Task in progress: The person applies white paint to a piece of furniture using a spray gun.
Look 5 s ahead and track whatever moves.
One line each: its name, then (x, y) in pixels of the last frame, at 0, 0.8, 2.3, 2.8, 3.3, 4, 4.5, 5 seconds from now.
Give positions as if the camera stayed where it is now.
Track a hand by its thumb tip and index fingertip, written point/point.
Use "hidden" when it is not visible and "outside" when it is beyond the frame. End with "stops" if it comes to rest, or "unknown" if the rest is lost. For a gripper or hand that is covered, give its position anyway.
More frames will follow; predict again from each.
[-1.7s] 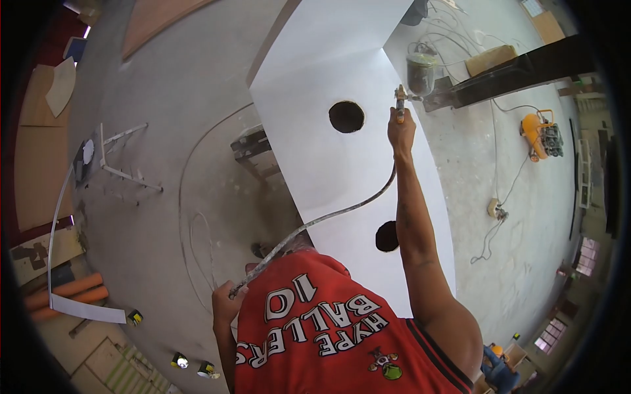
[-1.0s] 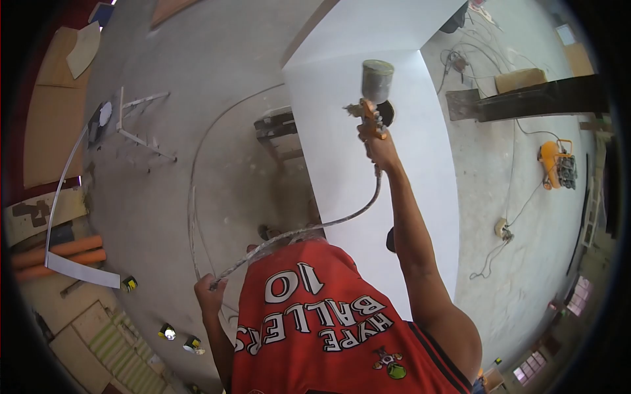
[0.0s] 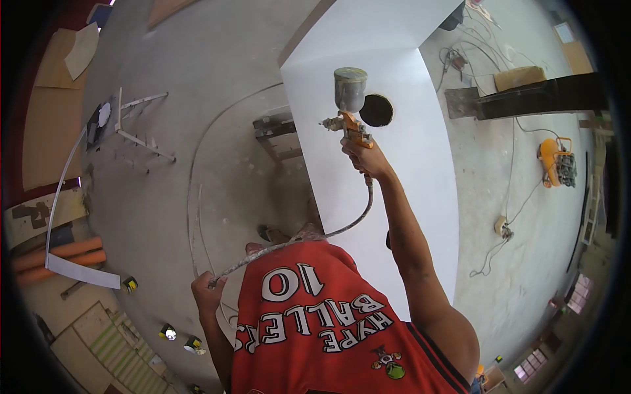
orange spray gun with metal cup: (350, 115) (422, 109) (358, 130) (428, 127) (467, 134) (417, 186) (385, 273) (354, 313)
paint-stained air hose: (282, 244) (309, 225) (283, 246) (310, 230) (336, 222) (290, 234) (293, 245) (282, 256)
left hand: (225, 278)/(211, 286) (249, 268)/(234, 275) (230, 272)/(217, 280) (249, 265)/(234, 271) (260, 256)/(241, 259) (238, 202)/(232, 200) (296, 176)/(293, 168) (282, 183)/(281, 173)
right hand: (344, 144)/(351, 152) (406, 128)/(407, 135) (351, 161)/(356, 171) (408, 147)/(409, 157) (451, 144)/(448, 149) (390, 208)/(388, 201) (349, 280)/(353, 275) (325, 313)/(324, 309)

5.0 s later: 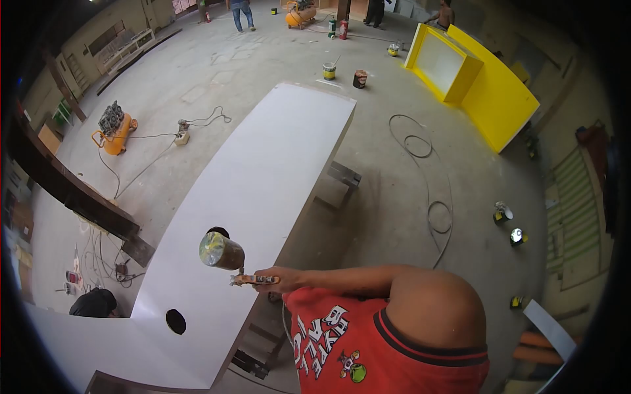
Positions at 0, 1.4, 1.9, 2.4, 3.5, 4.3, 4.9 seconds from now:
orange spray gun with metal cup: (239, 271) (235, 276) (237, 273) (235, 270) (178, 292) (191, 281) (197, 355)
paint-stained air hose: (285, 323) (288, 317) (288, 315) (287, 314) (287, 319) (289, 329) (306, 362)
left hand: (258, 350)/(256, 354) (259, 336)/(255, 340) (259, 331)/(254, 336) (259, 330)/(253, 335) (271, 331)/(264, 335) (265, 344)/(257, 346) (383, 369)/(393, 369)
right hand: (257, 288)/(260, 288) (258, 294)/(259, 292) (258, 290)/(260, 290) (256, 288)/(257, 286) (208, 306)/(209, 302) (218, 302)/(218, 300) (217, 355)/(224, 347)

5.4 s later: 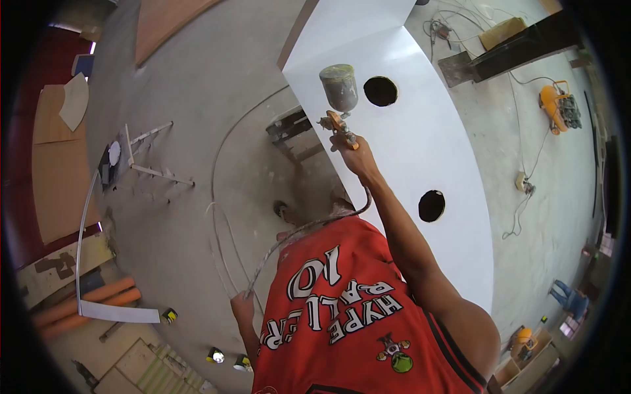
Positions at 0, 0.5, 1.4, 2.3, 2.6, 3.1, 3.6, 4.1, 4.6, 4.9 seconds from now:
orange spray gun with metal cup: (339, 112) (411, 87) (383, 100) (450, 99) (389, 113) (440, 107) (449, 104) (391, 116) (468, 97) (427, 112)
paint-stained air hose: (293, 233) (323, 213) (324, 208) (358, 195) (321, 206) (338, 200) (356, 198) (319, 212) (372, 196) (343, 213)
left hand: (251, 291)/(247, 299) (264, 272)/(255, 281) (258, 260)/(249, 272) (293, 243)/(279, 252) (255, 252)/(245, 263) (267, 249)/(256, 259) (287, 243)/(275, 251) (252, 256)/(242, 266) (310, 244)/(296, 248) (281, 249)/(267, 256)
right hand: (335, 140)/(335, 143) (399, 106)/(400, 114) (380, 127)/(383, 138) (438, 115)/(440, 124) (387, 140)/(393, 151) (426, 128)/(425, 138) (436, 126)/(438, 134) (391, 146)/(398, 155) (457, 114)/(460, 121) (422, 139)/(425, 147)

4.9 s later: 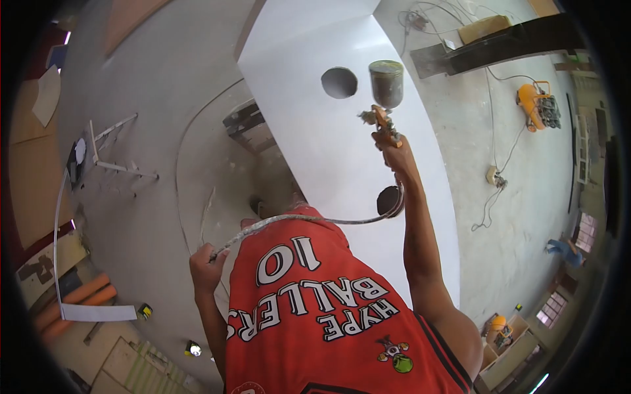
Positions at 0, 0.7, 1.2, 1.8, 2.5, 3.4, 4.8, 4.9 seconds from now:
orange spray gun with metal cup: (384, 108) (407, 108) (410, 106) (356, 128) (400, 121) (424, 125) (438, 136) (430, 137)
paint-stained air hose: (286, 217) (292, 211) (304, 210) (259, 236) (292, 225) (297, 236) (314, 258) (315, 258)
left hand: (227, 252)/(214, 259) (228, 252)/(213, 260) (245, 246)/(229, 252) (204, 266)/(193, 274) (236, 260)/(221, 266) (243, 278)/(229, 283) (266, 307)/(251, 314) (264, 306)/(251, 313)
right hand: (375, 137)/(380, 146) (393, 131)/(395, 141) (401, 128)/(404, 138) (352, 162)/(353, 169) (387, 146)/(390, 154) (408, 142)/(412, 151) (420, 150)/(423, 156) (414, 153)/(418, 159)

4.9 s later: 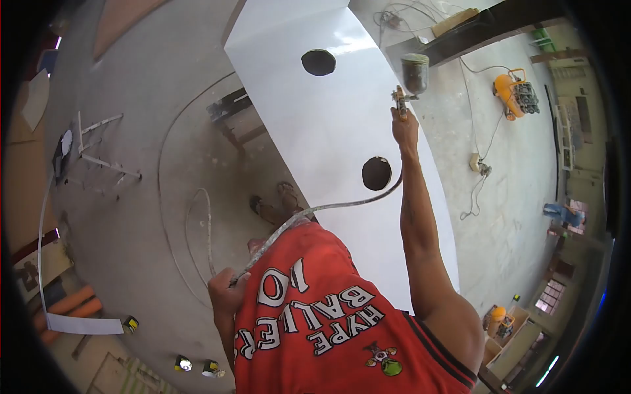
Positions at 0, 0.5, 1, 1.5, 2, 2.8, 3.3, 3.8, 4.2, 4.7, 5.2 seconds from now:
orange spray gun with metal cup: (406, 93) (321, 124) (413, 98) (353, 122) (377, 115) (341, 131) (391, 121) (404, 120) (346, 148) (429, 126) (359, 148)
paint-stained air hose: (302, 213) (271, 235) (309, 210) (286, 229) (292, 227) (280, 236) (299, 225) (316, 222) (288, 240) (325, 220) (293, 237)
left hand: (247, 275)/(232, 284) (219, 284)/(210, 294) (251, 269)/(236, 279) (228, 274)/(216, 285) (231, 277)/(217, 287) (222, 278)/(211, 289) (237, 272)/(222, 281) (258, 268)/(242, 276) (232, 277)/(217, 286) (272, 266)/(257, 273) (240, 266)/(223, 275)
right hand: (393, 109)/(398, 117) (329, 155)/(337, 161) (400, 113)/(402, 122) (351, 151)/(354, 159) (367, 140)/(370, 149) (344, 160)/(350, 169) (381, 144)/(383, 153) (394, 142)/(397, 148) (350, 177)/(356, 182) (415, 141)/(416, 148) (358, 179)/(360, 183)

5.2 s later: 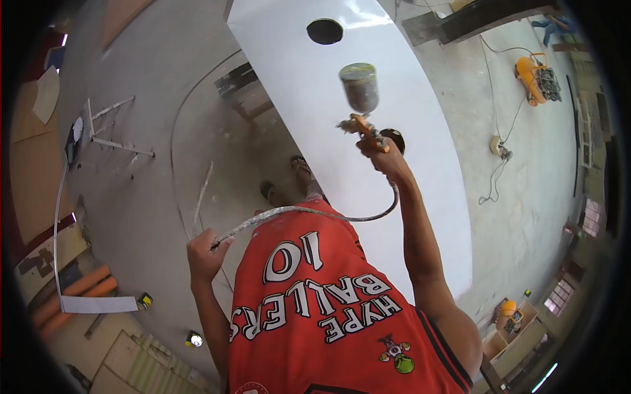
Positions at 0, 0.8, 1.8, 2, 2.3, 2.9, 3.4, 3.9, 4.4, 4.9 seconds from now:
orange spray gun with metal cup: (362, 114) (451, 104) (399, 118) (442, 111) (429, 111) (348, 153) (451, 122) (363, 161) (427, 139) (429, 139)
paint-stained air hose: (286, 209) (326, 194) (283, 222) (309, 211) (306, 217) (267, 254) (332, 231) (307, 255) (328, 244) (333, 243)
left hand: (231, 239)/(213, 247) (265, 243)/(246, 248) (218, 259)/(207, 267) (247, 260)/(231, 268) (247, 262)/(233, 268) (211, 278)/(203, 284) (272, 285)/(258, 292) (255, 290)/(245, 299) (269, 287)/(257, 295) (273, 283)/(262, 291)
right hand: (361, 148)/(364, 153) (433, 118)/(435, 125) (388, 145)/(388, 152) (425, 125)/(427, 133) (413, 130)/(415, 136) (350, 186)/(355, 193) (435, 136)/(438, 143) (367, 190)/(372, 195) (414, 159)/(415, 169) (416, 162)/(418, 166)

